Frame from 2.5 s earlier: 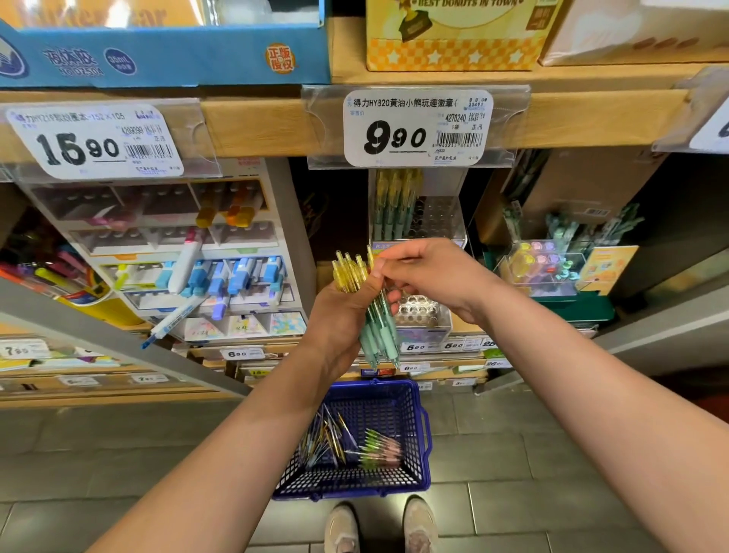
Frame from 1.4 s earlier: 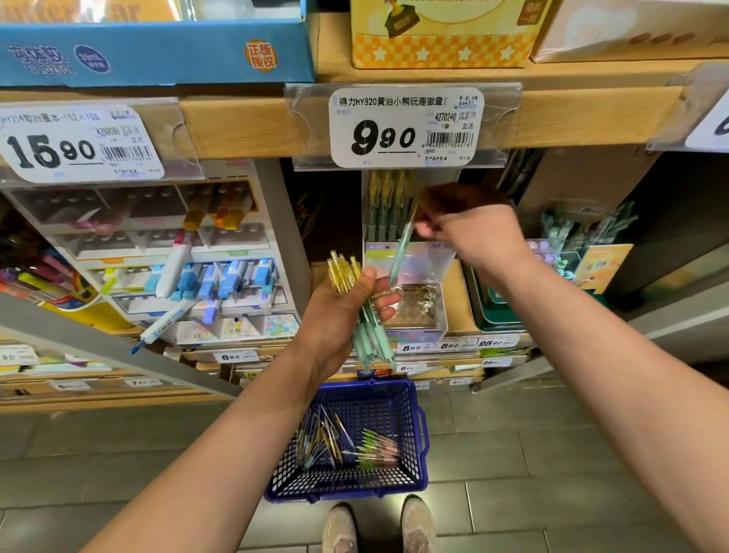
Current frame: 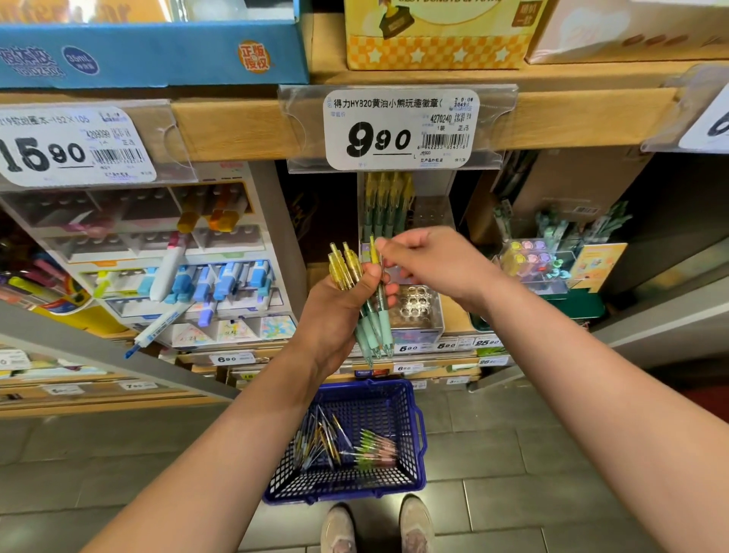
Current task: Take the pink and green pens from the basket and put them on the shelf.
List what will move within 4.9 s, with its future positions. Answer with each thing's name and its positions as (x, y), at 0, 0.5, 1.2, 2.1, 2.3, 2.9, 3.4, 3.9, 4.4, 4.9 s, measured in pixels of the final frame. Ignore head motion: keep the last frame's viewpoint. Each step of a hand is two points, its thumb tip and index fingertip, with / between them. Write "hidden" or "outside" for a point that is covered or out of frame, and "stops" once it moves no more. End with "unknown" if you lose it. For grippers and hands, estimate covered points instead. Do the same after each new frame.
bunch of yellow and teal pens: (358, 303) (350, 315) (336, 313) (335, 309) (340, 314) (340, 314) (352, 318) hidden hidden hidden
yellow and teal pen: (380, 294) (386, 248) (371, 212) hidden hidden hidden hidden hidden hidden hidden
yellow and teal pen: hidden hidden (343, 304) (401, 213) (398, 200) hidden hidden hidden hidden hidden
yellow and teal pen: hidden hidden hidden hidden hidden (352, 299) (369, 295) (398, 222) (404, 206) (397, 210)
yellow and teal pen: hidden hidden hidden hidden hidden (335, 319) (352, 319) (346, 316) (346, 310) (355, 295)
left hand: (378, 270)/(387, 273) (360, 273)/(373, 282) (344, 276)/(353, 280) (340, 258)/(361, 276) (347, 270)/(361, 277) (356, 273)/(358, 276) (376, 275)/(378, 272) (356, 256)/(360, 289) (341, 278)/(359, 285) (351, 263)/(373, 261)
right hand: (376, 245)/(379, 258) (410, 203)/(406, 207) (377, 205)/(377, 202) (435, 196)/(434, 199) (447, 200)/(434, 211) (393, 208)/(384, 212) (371, 261)/(371, 262) (429, 191)/(421, 198) (430, 182)/(426, 206) (411, 215)/(407, 209)

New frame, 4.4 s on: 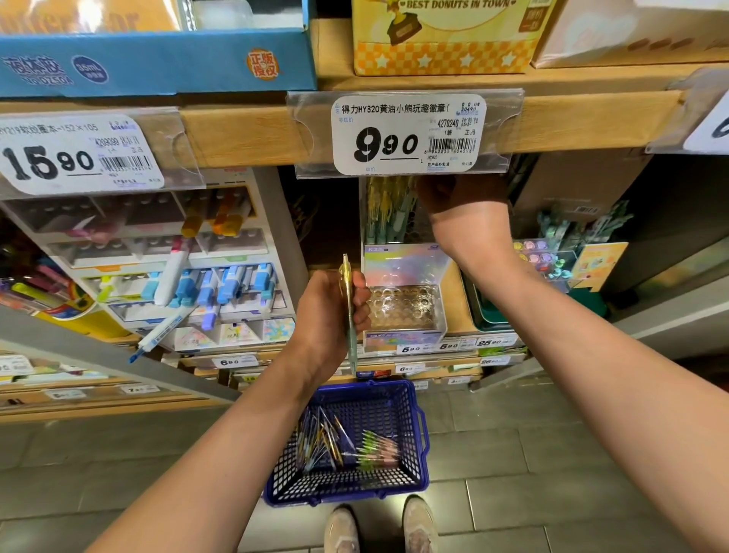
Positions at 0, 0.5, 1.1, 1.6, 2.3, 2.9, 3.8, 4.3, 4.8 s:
yellow and teal pen: (350, 312) (358, 297) (373, 283) (420, 206) (408, 212) hidden hidden hidden hidden
left hand: (344, 280)/(362, 287) (354, 265)/(376, 263) (373, 271)/(381, 268) (362, 277)/(367, 274) (359, 277)/(362, 273) (313, 367)/(314, 355) (310, 449)/(314, 447) (331, 437)/(333, 435) (336, 438)/(337, 440)
right hand: (433, 184)/(428, 207) (413, 217)/(409, 210) (382, 255)/(379, 254) (447, 187)/(444, 177) (416, 230)/(422, 249) (375, 367)/(375, 345) (355, 447)/(355, 439) (364, 436)/(366, 429) (379, 436)/(381, 433)

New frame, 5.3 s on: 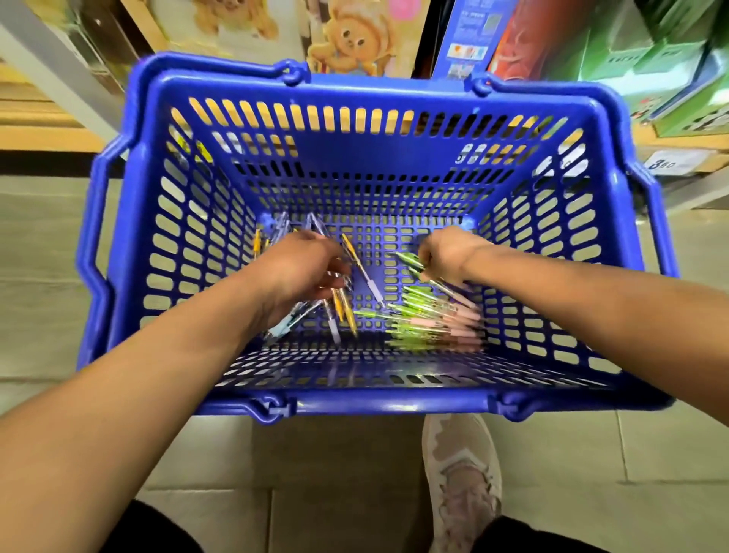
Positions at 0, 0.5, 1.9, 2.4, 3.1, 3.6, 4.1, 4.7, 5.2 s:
bunch of pink and green pens: (433, 317) (433, 317) (303, 274) (305, 277) (294, 270) (294, 274) (299, 276) (293, 273) (284, 272)
pink and green pen: (439, 282) (314, 256) hidden hidden hidden hidden hidden hidden hidden
pink and green pen: hidden hidden (442, 303) (367, 262) (299, 275) (302, 279) hidden hidden hidden
pink and green pen: hidden hidden hidden hidden (441, 308) (432, 292) (312, 280) hidden hidden
pink and green pen: hidden hidden hidden hidden hidden hidden hidden (403, 319) (336, 271)
left hand: (341, 248)/(349, 256) (315, 222)/(328, 231) (327, 234)/(324, 242) (317, 235)/(331, 243) (324, 235)/(318, 247) (314, 239)/(327, 241) (316, 229)/(334, 250) (319, 244)/(312, 255) (294, 242)/(305, 242)
right hand: (413, 276)/(419, 265) (379, 268)/(386, 262) (426, 290)/(426, 284) (345, 225)/(346, 227) (428, 291)/(425, 288) (403, 274)/(404, 267) (297, 226)/(298, 229) (387, 321)/(403, 314) (325, 268)/(327, 270)

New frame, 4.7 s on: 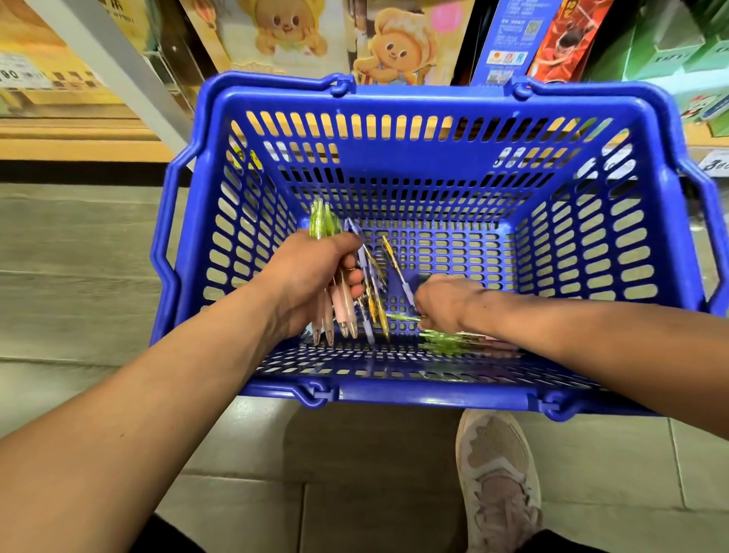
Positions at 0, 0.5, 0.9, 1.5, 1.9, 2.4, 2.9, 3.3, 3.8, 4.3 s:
bunch of pink and green pens: (331, 274) (323, 272) (325, 273) (318, 266) (319, 265) (326, 273) (320, 273) (321, 272) (336, 275) (323, 272)
pink and green pen: (439, 322) (375, 269) (337, 266) hidden hidden hidden hidden hidden hidden hidden
pink and green pen: hidden hidden hidden (476, 300) (375, 249) (344, 274) hidden hidden hidden hidden
pink and green pen: hidden hidden hidden hidden hidden hidden (472, 305) (370, 261) (351, 272) hidden
left hand: (361, 242)/(354, 252) (337, 241)/(347, 242) (333, 232)/(348, 239) (345, 230)/(342, 245) (337, 228)/(350, 233) (352, 239)/(358, 246) (351, 244)/(352, 251) (343, 240)/(352, 247) (369, 243)/(367, 256) (355, 244)/(355, 257)
right hand: (422, 323)/(438, 316) (365, 266)/(367, 269) (336, 249)/(331, 249) (455, 289)/(463, 286) (356, 224)/(364, 226) (374, 243)/(362, 243) (461, 288)/(465, 293) (362, 234)/(355, 227) (353, 228)/(350, 243) (456, 304)/(452, 302)

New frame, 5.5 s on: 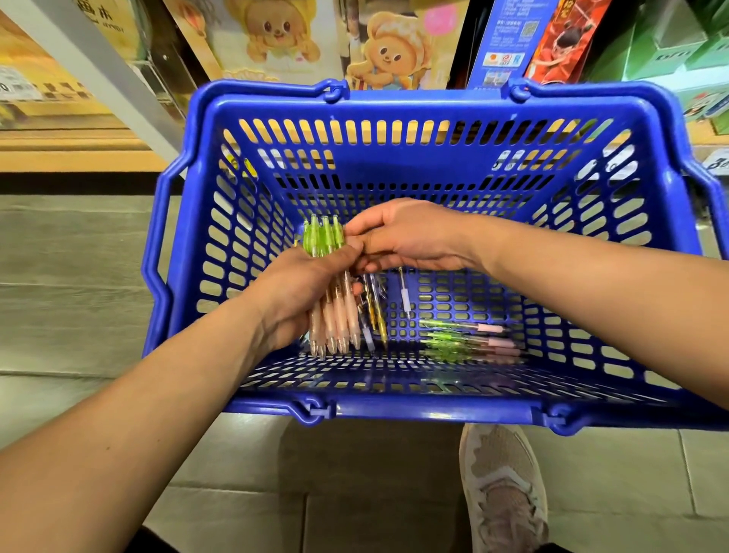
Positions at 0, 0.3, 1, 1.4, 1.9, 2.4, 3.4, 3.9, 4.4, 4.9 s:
bunch of pink and green pens: (329, 285) (319, 281) (320, 280) (337, 270) (365, 263) hidden hidden hidden hidden hidden
pink and green pen: (465, 326) (465, 326) (460, 315) (439, 288) (471, 243) hidden hidden hidden hidden hidden
left hand: (365, 250)/(367, 266) (358, 250)/(352, 265) (361, 250)/(350, 265) (374, 237)/(371, 252) (396, 222)/(408, 224) unknown
right hand: (350, 246)/(341, 245) (431, 297)/(432, 301) (438, 316)/(448, 307) (415, 279)/(412, 280) (440, 221)/(436, 221) unknown

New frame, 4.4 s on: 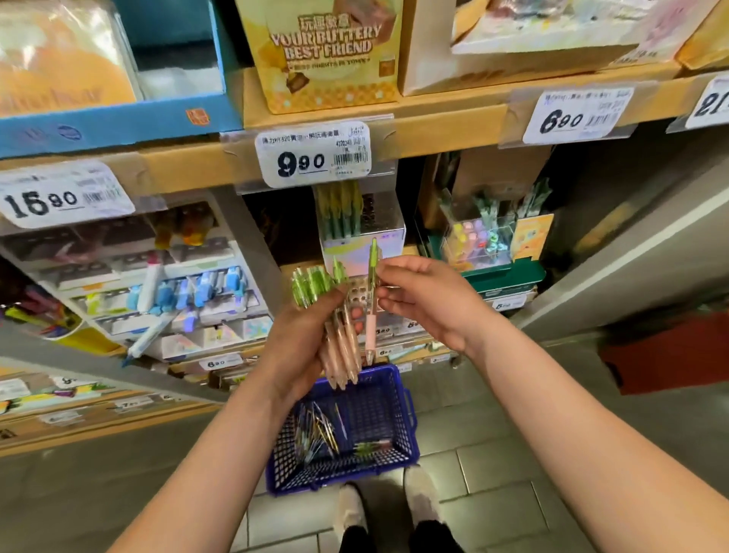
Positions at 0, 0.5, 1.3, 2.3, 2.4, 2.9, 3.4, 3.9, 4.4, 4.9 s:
bunch of pink and green pens: (330, 325) (344, 289) (351, 288) (351, 289) (351, 289) (356, 291) (361, 276) stops
pink and green pen: (371, 300) (382, 161) (363, 188) stops
pink and green pen: hidden (357, 279) (365, 278) (393, 175) (390, 167) (372, 192) stops
pink and green pen: hidden hidden hidden hidden hidden (367, 286) (376, 270) (404, 162) (389, 166) (382, 189)
left hand: (346, 288)/(354, 293) (355, 261)/(359, 262) (364, 261)/(363, 259) (361, 256)/(368, 267) (361, 259)/(366, 265) (365, 260)/(373, 263) (374, 245)/(385, 250) (369, 254)/(375, 247) (375, 253)/(379, 253) (367, 246)/(375, 247)
right hand: (380, 267)/(376, 268) (394, 149)/(392, 152) (365, 175)/(364, 174) (403, 156)/(405, 156) (398, 153)/(399, 153) (376, 177)/(373, 174) (367, 237)/(368, 246) (414, 141)/(415, 140) (394, 152)/(394, 145) (380, 192)/(383, 193)

